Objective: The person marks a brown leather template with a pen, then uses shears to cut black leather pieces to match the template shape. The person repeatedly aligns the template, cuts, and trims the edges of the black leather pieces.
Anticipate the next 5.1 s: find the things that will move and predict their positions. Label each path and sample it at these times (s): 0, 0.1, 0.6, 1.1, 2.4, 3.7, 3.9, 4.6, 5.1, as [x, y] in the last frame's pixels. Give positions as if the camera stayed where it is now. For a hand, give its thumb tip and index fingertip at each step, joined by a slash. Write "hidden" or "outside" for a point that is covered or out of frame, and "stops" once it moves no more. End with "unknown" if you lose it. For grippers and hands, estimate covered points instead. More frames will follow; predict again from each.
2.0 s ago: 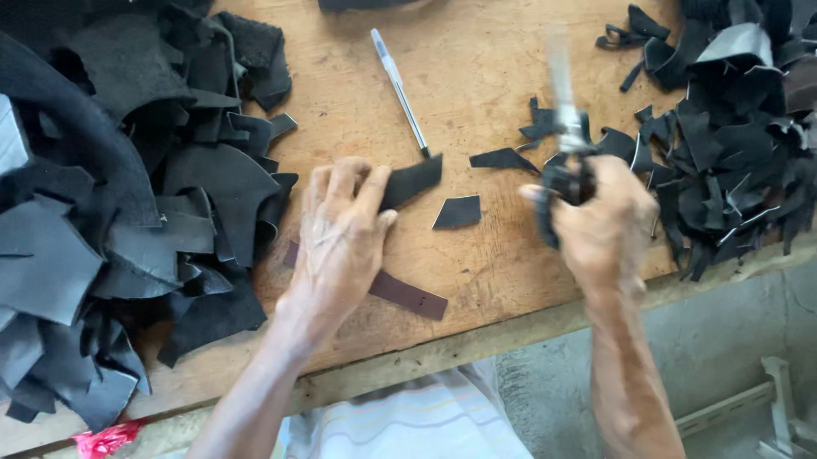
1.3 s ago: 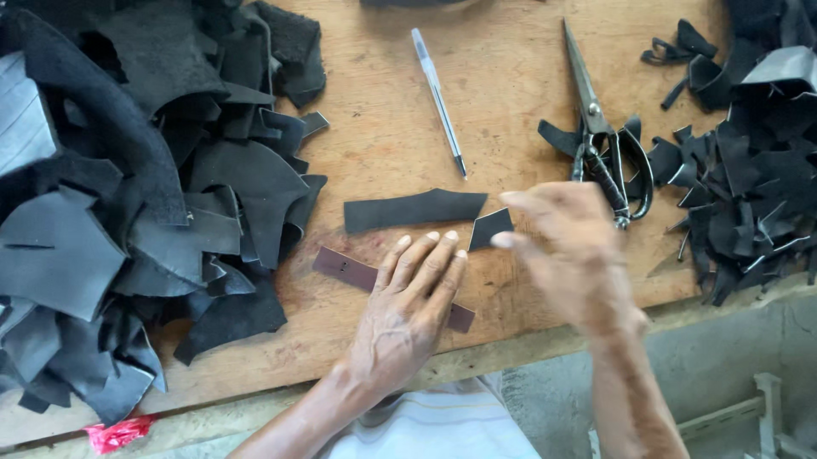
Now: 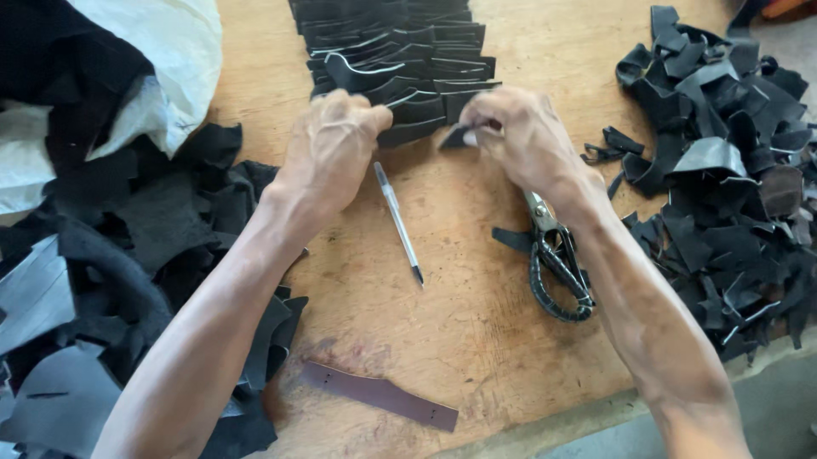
black-handled metal shears: [549, 232] [549, 232] [543, 217] [609, 232] [625, 265] stops
clear ballpoint pen: [398, 223] [398, 223] [400, 230] [455, 259] stops
brown leather template: [380, 394] [380, 394] [380, 394] [380, 394] [380, 394] [441, 298] [455, 301] [492, 296] [452, 394]
small four-sided black leather piece: [456, 136] [459, 122] [469, 113] [469, 113] [469, 113] hidden hidden hidden hidden
elongated black leather scrap: hidden hidden hidden hidden [216, 364] [367, 353] [376, 410] [407, 371] [384, 390]
left hand: [360, 128]/[380, 123] [363, 121]/[379, 114] [391, 260]/[411, 237] [428, 390]/[435, 357] [171, 448]/[228, 394] [321, 365]/[325, 337] [349, 396]/[369, 364] [418, 437]/[399, 367] [350, 421]/[351, 367]
right hand: [471, 131]/[468, 125] [470, 118]/[469, 109] [493, 247]/[508, 216] [583, 255]/[591, 247] [246, 381]/[225, 395] [469, 338]/[481, 314] [482, 341]/[498, 319] [534, 327]/[543, 314] [507, 388]/[503, 369]

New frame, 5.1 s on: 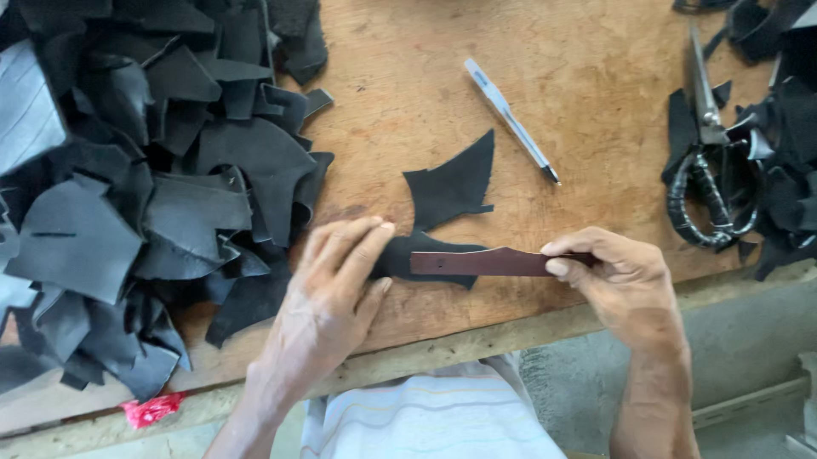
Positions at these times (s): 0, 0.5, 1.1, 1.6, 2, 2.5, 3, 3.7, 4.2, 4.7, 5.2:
black-handled metal shears: [712, 140] [712, 140] [712, 140] [712, 140] [712, 150] [568, 325] [508, 324] [510, 319] [508, 321] [517, 318] [514, 316]
brown leather template: [495, 263] [449, 270] [448, 268] [434, 132] stops
elongated black leather scrap: [421, 252] [406, 252] [408, 250] [410, 266] [448, 254] [441, 248] [443, 249] [449, 246] [447, 250] [458, 270] [456, 276]
left hand: [381, 285]/[386, 223] [365, 297]/[351, 227] [364, 294]/[348, 229] [456, 291]/[465, 245] [464, 270]/[467, 249] [478, 229]/[485, 214] [478, 224]/[483, 219] [481, 221]/[485, 216] [481, 223]/[486, 219] [498, 240]/[503, 237] [503, 245]/[503, 237]
right hand: [548, 268]/[548, 248] [493, 292]/[499, 256] [493, 291]/[500, 258] [626, 169]/[635, 148] [698, 194]/[726, 173] [554, 355]/[537, 343] [482, 373]/[494, 359] [483, 359]/[500, 357] [487, 355]/[501, 362] [490, 357]/[508, 355] [487, 341]/[502, 351]

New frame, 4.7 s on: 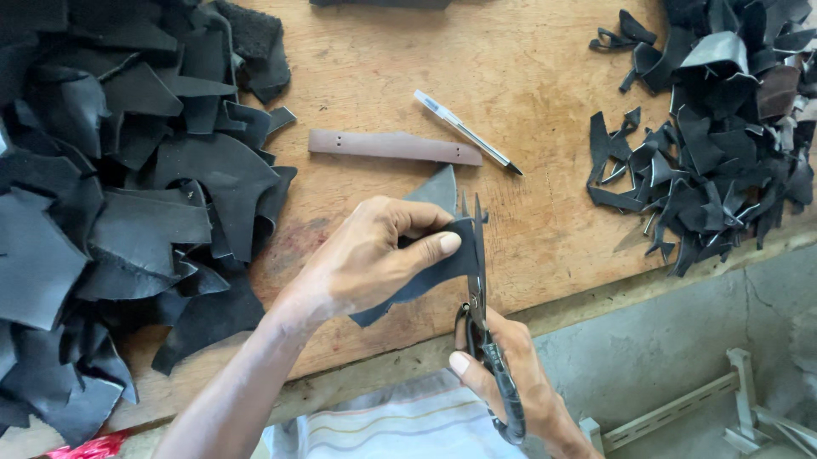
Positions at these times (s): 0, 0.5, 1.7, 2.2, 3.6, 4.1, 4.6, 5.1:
black-handled metal shears: [479, 319] [476, 318] [602, 163] stops
brown leather template: [396, 147] [396, 147] [396, 147] [430, 116] [396, 267] [392, 269] stops
elongated black leather scrap: [421, 274] [420, 280] [372, 279] [358, 258] stops
left hand: [458, 240]/[461, 239] [462, 245]/[462, 240] [351, 278]/[332, 224] [367, 261]/[349, 188] [367, 374]/[373, 344] [372, 368]/[377, 342] [372, 368]/[379, 340] [351, 359]/[349, 318]
right hand: [456, 360]/[472, 356] [452, 346]/[467, 355] [482, 191]/[482, 173] [474, 154]/[482, 147] [460, 260]/[459, 241] [455, 260]/[456, 241] stops

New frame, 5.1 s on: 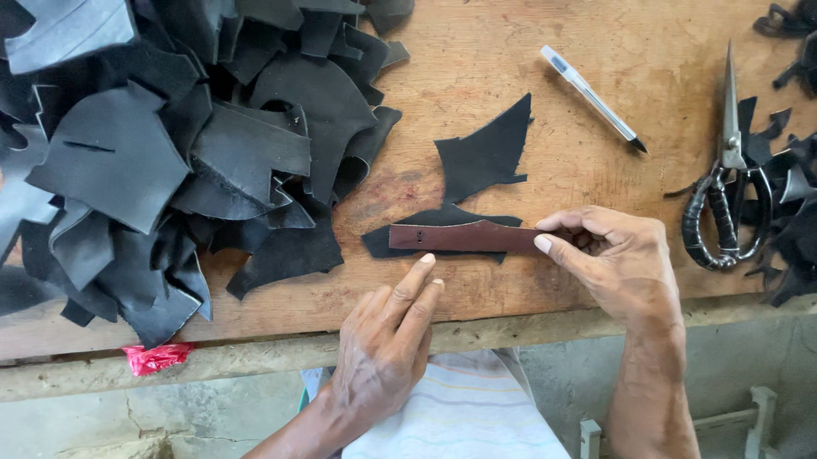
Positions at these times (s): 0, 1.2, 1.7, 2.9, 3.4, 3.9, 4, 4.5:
brown leather template: [475, 237] [474, 238] [475, 238] [489, 234] [476, 239] [425, 253] [421, 253] [437, 250]
elongated black leather scrap: [439, 219] [439, 219] [439, 219] [440, 233] [433, 242] [420, 246] [418, 245] [432, 243]
left hand: [422, 321]/[432, 280] [381, 297]/[378, 256] [404, 333]/[420, 266] [483, 247]/[485, 221] [470, 251]/[498, 205] [423, 256]/[438, 216] [425, 251]/[431, 218] [433, 256]/[454, 211]
right hand: [542, 240]/[543, 224] [542, 241]/[543, 223] [539, 240]/[541, 221] [615, 193]/[626, 181] [577, 180]/[586, 151] [631, 194]/[641, 166] [753, 174]/[754, 162] outside

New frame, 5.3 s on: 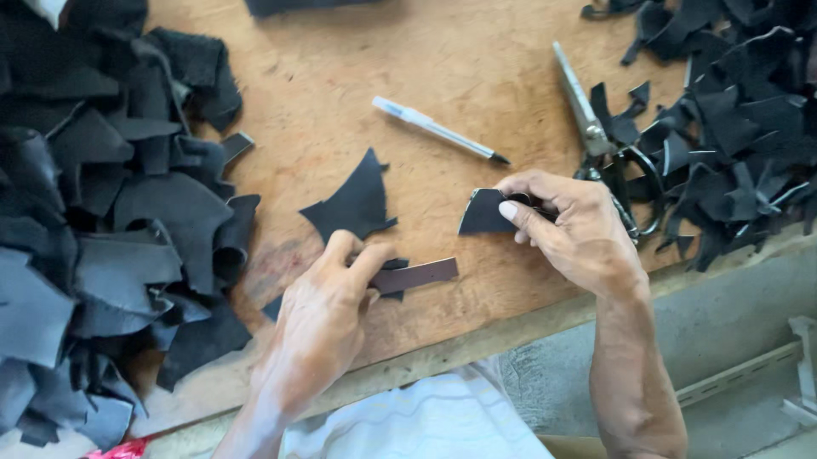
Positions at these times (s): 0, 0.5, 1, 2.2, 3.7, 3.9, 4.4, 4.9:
black-handled metal shears: [600, 153] [600, 153] [600, 153] [600, 153] [600, 153] [600, 153] [659, 244] [511, 339]
brown leather template: [383, 280] [357, 299] [349, 309] [360, 305] [304, 355] stops
elongated black leather scrap: [338, 291] [330, 298] [326, 301] [327, 300] [292, 317] stops
small notched black leather scrap: [492, 213] [478, 256] [455, 270] [435, 271] [488, 280] [463, 247] [447, 212] [466, 224]
left hand: [368, 300]/[387, 257] [364, 302]/[384, 267] [365, 307]/[375, 282] [378, 305]/[382, 262] [484, 302]/[468, 252] [456, 267]/[448, 218] [454, 231]/[463, 202] [484, 258]/[481, 248]
right hand: [508, 211]/[501, 195] [485, 290]/[479, 229] [434, 308]/[450, 245] [420, 305]/[430, 254] [487, 302]/[512, 294] [609, 230]/[644, 207] [597, 306]/[586, 293] [489, 400]/[484, 353]

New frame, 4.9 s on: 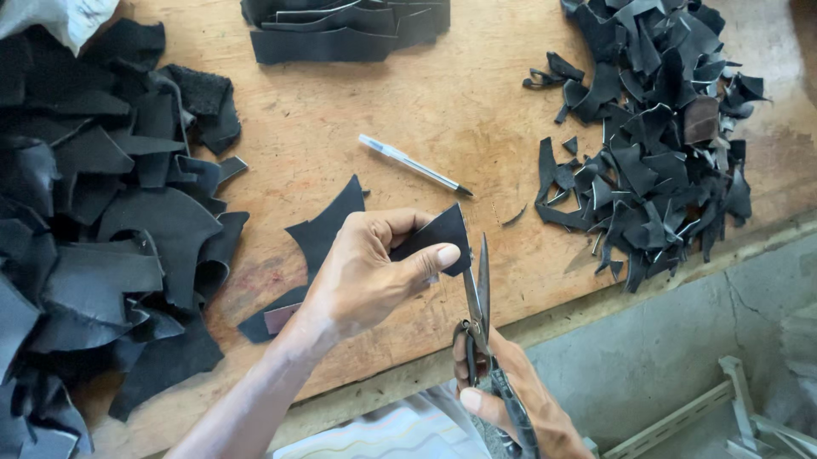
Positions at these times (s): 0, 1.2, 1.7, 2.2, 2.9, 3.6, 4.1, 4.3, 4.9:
black-handled metal shears: [481, 342] [471, 340] [479, 331] [480, 335] [551, 209] stops
brown leather template: [291, 317] [291, 317] [291, 317] [291, 317] [291, 317] [349, 288] [330, 295] [333, 297] [338, 298]
elongated black leather scrap: [274, 314] [274, 314] [274, 314] [274, 314] [274, 314] [290, 306] [287, 302] [285, 304] [302, 307]
small notched black leather scrap: [439, 240] [433, 240] [453, 267] [459, 268] [472, 260] [462, 277] [460, 280] [432, 289] [406, 306]
left hand: [459, 254]/[455, 252] [441, 239]/[449, 245] [461, 266]/[461, 279] [468, 266]/[470, 281] [461, 260]/[453, 246] [368, 316]/[377, 282] [374, 323]/[380, 285] [374, 322]/[376, 293] [349, 328]/[360, 290]
right hand: [464, 397]/[457, 360] [456, 371]/[467, 375] [464, 374]/[473, 367] [464, 370]/[474, 376] [528, 279]/[540, 241] [473, 272]/[472, 250] [472, 278]/[467, 256] [443, 291]/[436, 271] [398, 337]/[403, 279]

